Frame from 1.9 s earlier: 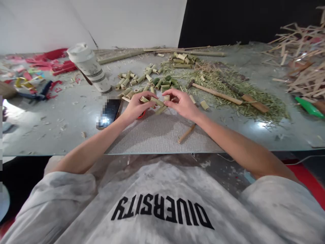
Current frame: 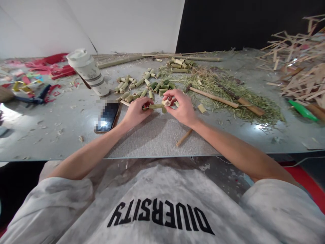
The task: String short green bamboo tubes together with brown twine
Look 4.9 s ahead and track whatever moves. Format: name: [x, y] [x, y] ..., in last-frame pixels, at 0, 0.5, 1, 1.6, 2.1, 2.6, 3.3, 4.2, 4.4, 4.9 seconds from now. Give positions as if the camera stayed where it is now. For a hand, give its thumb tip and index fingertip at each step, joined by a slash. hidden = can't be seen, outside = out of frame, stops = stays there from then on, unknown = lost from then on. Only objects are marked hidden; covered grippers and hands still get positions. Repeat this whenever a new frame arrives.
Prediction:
green bamboo tubes strung on twine: [161, 106] [160, 111] [160, 112] [158, 113] [158, 113] [158, 113] [157, 111] stops
left hand: [150, 110]/[153, 106] [156, 111]/[164, 103] [155, 110]/[164, 107] [155, 107]/[160, 108] [155, 110]/[155, 114] [155, 109]/[155, 112] [151, 105]/[152, 107] [155, 110]/[155, 107] [154, 109]/[154, 109] [150, 111]/[152, 110]
right hand: [164, 104]/[163, 97] [160, 108]/[161, 99] [160, 108]/[161, 98] [160, 111]/[156, 100] [158, 114]/[151, 100] [158, 113]/[152, 99] [158, 110]/[152, 99] [159, 110]/[155, 102] stops

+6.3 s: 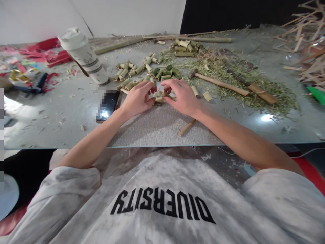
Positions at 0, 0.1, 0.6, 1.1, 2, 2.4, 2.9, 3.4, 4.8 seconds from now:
green bamboo tubes strung on twine: [160, 99] [161, 99] [163, 99] [162, 97] [159, 98] [163, 97] [195, 73] [201, 53] [161, 89]
left hand: [152, 100]/[156, 94] [152, 103]/[158, 94] [157, 106]/[157, 98] [155, 101]/[156, 91] [151, 103]/[152, 93] [155, 93]/[153, 93] [151, 89]/[151, 92] [151, 90]/[151, 89] [162, 104]/[164, 86]
right hand: [162, 97]/[159, 87] [163, 94]/[162, 84] [165, 92]/[165, 84] [164, 89]/[168, 80] [169, 100]/[171, 102] [170, 86]/[171, 91] [193, 57]/[193, 67] [177, 71]/[182, 78] [168, 83]/[170, 91]

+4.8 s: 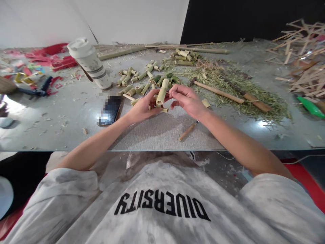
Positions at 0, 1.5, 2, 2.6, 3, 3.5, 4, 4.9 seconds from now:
green bamboo tubes strung on twine: [162, 96] [163, 107] [161, 104] [161, 103] [161, 103] [159, 102] stops
left hand: [163, 110]/[165, 93] [158, 98]/[159, 96] [152, 97]/[156, 91] [155, 91]/[155, 92] [153, 88]/[152, 95] [152, 88]/[153, 90] [152, 91]/[154, 89] [154, 94]/[157, 91]
right hand: [170, 92]/[171, 99] [167, 94]/[169, 95] [163, 102]/[168, 94] [165, 97]/[170, 92] [164, 97]/[169, 93] [164, 98]/[169, 94] [164, 99]/[170, 97] [165, 100]/[166, 103]

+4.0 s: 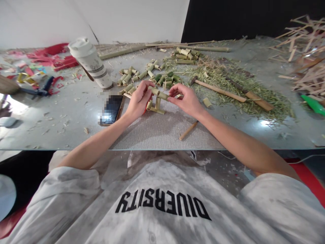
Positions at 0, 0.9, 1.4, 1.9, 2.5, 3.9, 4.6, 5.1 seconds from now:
green bamboo tubes strung on twine: [158, 101] [158, 101] [160, 102] [163, 104] [166, 107] [163, 106] [166, 101] [166, 101]
slim short green bamboo tube: hidden hidden hidden hidden hidden [179, 96] [178, 96] [172, 103]
left hand: [152, 90]/[155, 88] [155, 93]/[158, 90] [155, 91]/[155, 89] [154, 100]/[157, 93] [163, 115]/[163, 104] [157, 109]/[157, 106] [166, 122]/[173, 111] [164, 120]/[169, 113]
right hand: [165, 98]/[170, 96] [166, 99]/[166, 102] [166, 95]/[170, 101] [170, 92]/[173, 99] [163, 97]/[175, 104] [182, 100]/[183, 103] [181, 98]/[180, 98] [176, 105]/[176, 106]

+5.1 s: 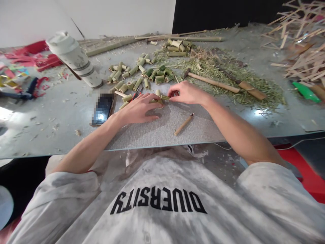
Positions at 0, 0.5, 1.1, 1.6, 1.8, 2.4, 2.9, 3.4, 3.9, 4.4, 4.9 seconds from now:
slim short green bamboo tube: [166, 98] [166, 100] [172, 88] [175, 83] [176, 93] stops
short green bamboo tube: [140, 101] [140, 101] [140, 101] [140, 101] [140, 101] [140, 101] [140, 101] [140, 98] [140, 91] [142, 93] [146, 101]
left hand: [158, 116]/[163, 108] [158, 117]/[164, 109] [144, 97]/[147, 94] [136, 93]/[143, 92] [132, 90]/[139, 90] [139, 103]/[145, 95] [140, 104]/[145, 95] [141, 104]/[146, 94] [142, 100]/[148, 81] [148, 98]/[146, 91] [150, 106]/[152, 103]
right hand: [169, 100]/[169, 101] [169, 101]/[171, 102] [174, 89]/[173, 88] [177, 84]/[177, 84] [179, 81]/[178, 82] [181, 91]/[183, 89] [180, 91]/[181, 90] [174, 90]/[176, 89] [177, 90]/[177, 90] [171, 93]/[175, 92] [172, 92]/[175, 92]

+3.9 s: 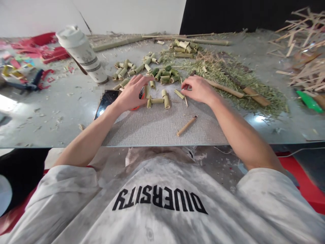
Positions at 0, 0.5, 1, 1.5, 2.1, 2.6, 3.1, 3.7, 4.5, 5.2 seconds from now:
slim short green bamboo tube: [179, 94] [179, 94] [179, 94] [179, 94] [179, 94] [179, 94] [180, 94] [179, 93] [174, 92] [169, 98]
short green bamboo tube: [146, 90] [148, 92] [152, 100] [157, 105] [157, 104] [158, 104] [158, 105] [158, 105] [158, 102] [159, 102]
left hand: [147, 99]/[154, 80] [153, 97]/[151, 90] [154, 106]/[156, 103] [156, 110]/[159, 102] [155, 108]/[159, 99] [155, 109]/[159, 99] [150, 109]/[155, 95] [156, 108]/[159, 99] [153, 103]/[160, 100] [155, 101]/[161, 99]
right hand: [181, 91]/[181, 91] [175, 93]/[179, 93] [176, 93]/[179, 93] [177, 93]/[180, 93] [177, 94]/[178, 94] [178, 94]/[179, 93] [179, 91]/[180, 92] [178, 93]/[173, 87] [169, 94]/[167, 88] [166, 95]/[165, 93]

